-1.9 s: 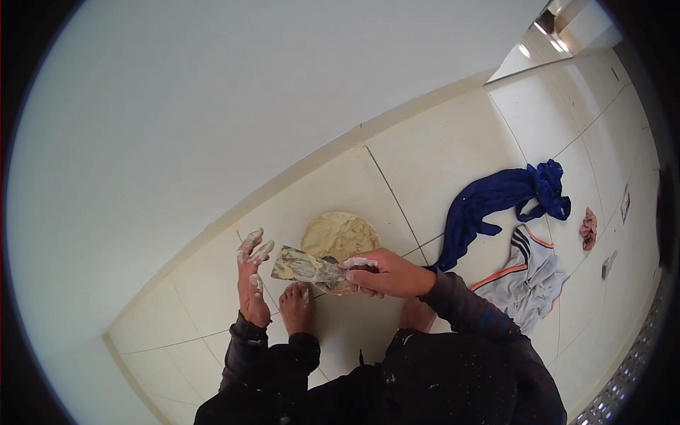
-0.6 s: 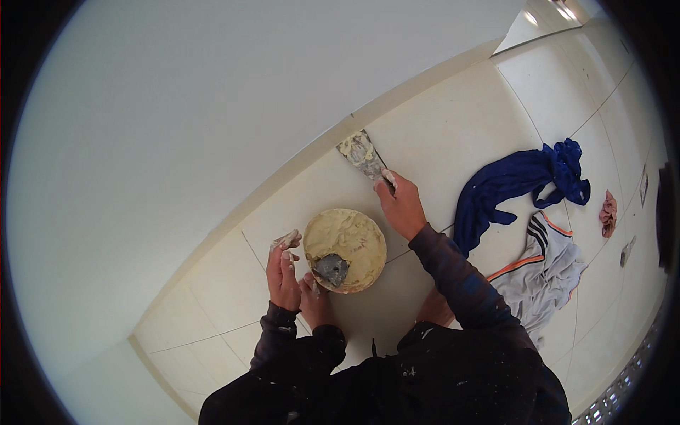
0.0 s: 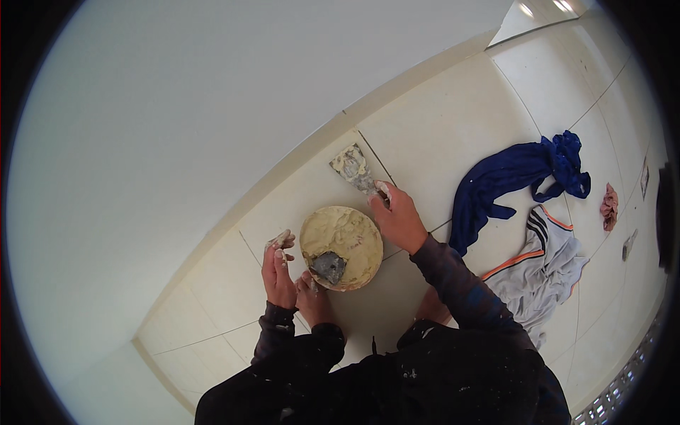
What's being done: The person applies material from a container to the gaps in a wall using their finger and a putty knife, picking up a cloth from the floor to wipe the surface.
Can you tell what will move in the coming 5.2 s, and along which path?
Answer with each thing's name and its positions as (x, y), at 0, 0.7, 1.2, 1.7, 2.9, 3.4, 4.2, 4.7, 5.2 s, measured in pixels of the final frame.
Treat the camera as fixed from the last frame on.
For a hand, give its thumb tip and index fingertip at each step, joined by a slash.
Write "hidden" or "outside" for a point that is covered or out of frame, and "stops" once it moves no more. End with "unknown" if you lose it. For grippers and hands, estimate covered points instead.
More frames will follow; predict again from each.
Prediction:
metal putty knife: (360, 177) (383, 171) (382, 156) (392, 128) (392, 151) (393, 130) (398, 149) (407, 140) (414, 144)
left hand: (276, 251)/(286, 232) (301, 225)/(306, 205) (312, 228)/(317, 208) (304, 235)/(309, 215) (303, 239)/(310, 225) (302, 243)/(305, 229) (296, 246)/(300, 229) (300, 241)/(307, 228) (302, 244)/(306, 231)
right hand: (372, 197)/(372, 190) (396, 201)/(394, 176) (422, 168)/(405, 152) (424, 121)/(400, 117) (412, 169)/(401, 155) (426, 124)/(401, 122) (431, 163)/(413, 154) (435, 136)/(423, 136) (448, 129)/(423, 137)

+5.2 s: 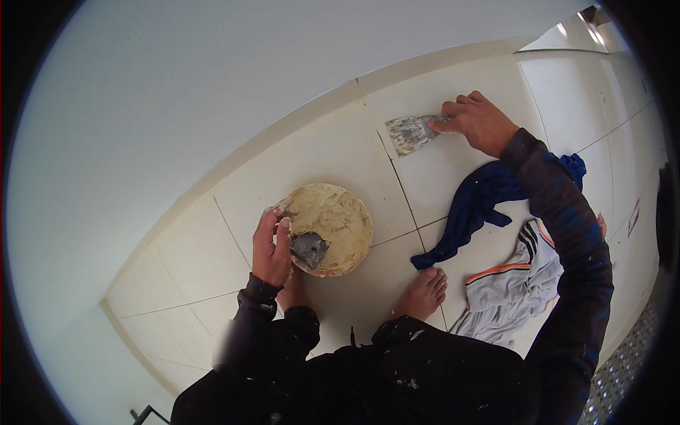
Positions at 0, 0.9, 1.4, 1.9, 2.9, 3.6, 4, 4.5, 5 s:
metal putty knife: (422, 130) (408, 130) (411, 119) (422, 156) (396, 132) (369, 131) (361, 127) (395, 175) (413, 136)
left hand: (284, 221)/(289, 206) (281, 223)/(286, 209) (273, 231)/(278, 213) (277, 230)/(282, 212) stops
right hand: (461, 122)/(433, 124) (448, 124)/(418, 124) (449, 133)/(426, 123) (444, 189)/(434, 167) (406, 162)/(405, 141) (390, 164)/(382, 139) (369, 160)/(369, 137) (406, 202)/(407, 195) (459, 140)/(422, 126)

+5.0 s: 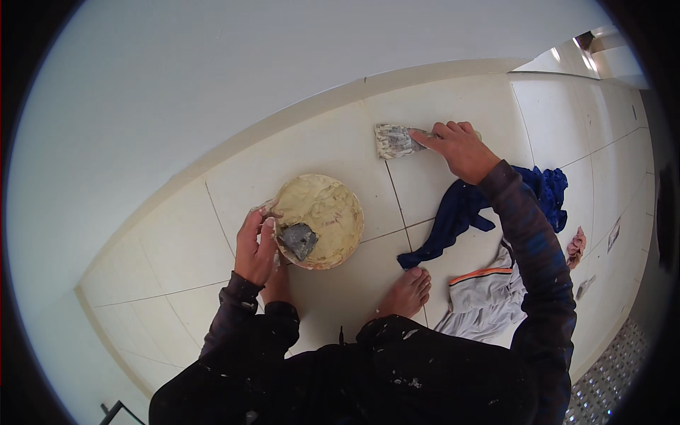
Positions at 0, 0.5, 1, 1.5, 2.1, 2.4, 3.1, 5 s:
metal putty knife: (408, 140) (418, 132) (414, 165) (454, 203) (494, 233) (421, 246) (423, 218) (388, 140)
left hand: (267, 221)/(276, 205) (261, 222)/(268, 204) (300, 236)/(296, 226) (348, 237)/(345, 224) (343, 232)/(350, 226) (339, 223)/(354, 215) (325, 239)/(335, 219) (272, 216)/(272, 204)
right hand: (451, 148)/(417, 132) (461, 128)/(425, 125) (436, 191)/(417, 169) (455, 228)/(454, 204) (497, 258)/(501, 234) (441, 269)/(429, 251) (437, 247)/(418, 231) (398, 163)/(396, 151)

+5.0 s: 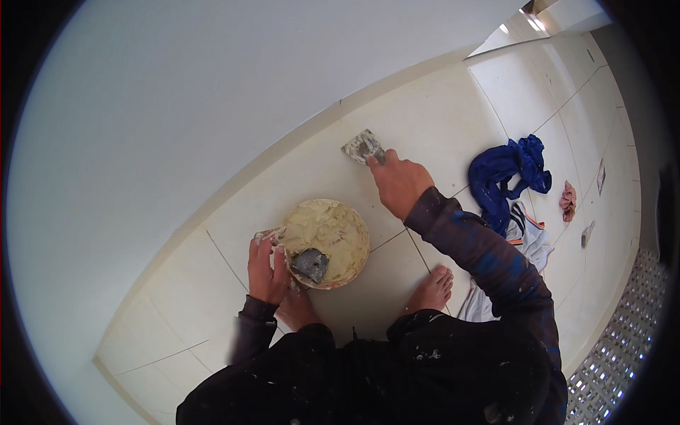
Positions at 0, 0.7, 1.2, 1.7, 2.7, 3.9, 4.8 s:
metal putty knife: (371, 152) (404, 131) (411, 118) (437, 116) (427, 92) (405, 105) (461, 87)
left hand: (280, 249)/(277, 237) (279, 249)/(278, 236) (273, 245)/(273, 238) (268, 245)/(271, 236) (271, 241)/(273, 233) (273, 240)/(274, 232) (262, 251)/(256, 224)
right hand: (385, 170)/(380, 160) (420, 139)/(413, 137) (429, 137)/(421, 133) (458, 123)/(446, 118) (446, 108)/(435, 98) (424, 126)/(415, 116) (473, 107)/(467, 96)

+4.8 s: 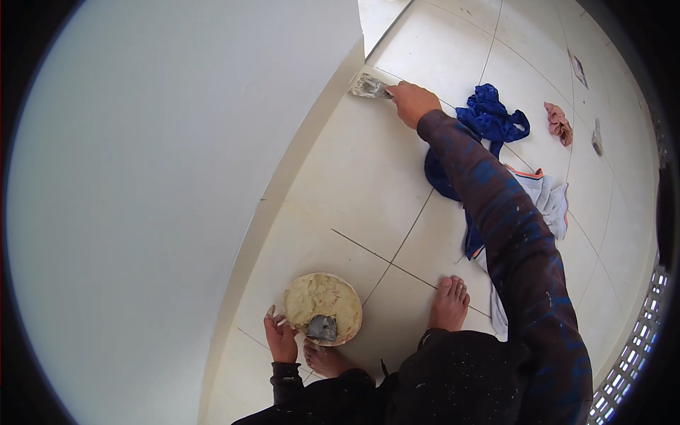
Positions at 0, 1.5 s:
metal putty knife: (377, 89) (370, 232)
left hand: (286, 326)/(273, 306) (315, 314)/(312, 312)
right hand: (399, 101)/(389, 93) (401, 218)/(379, 232)

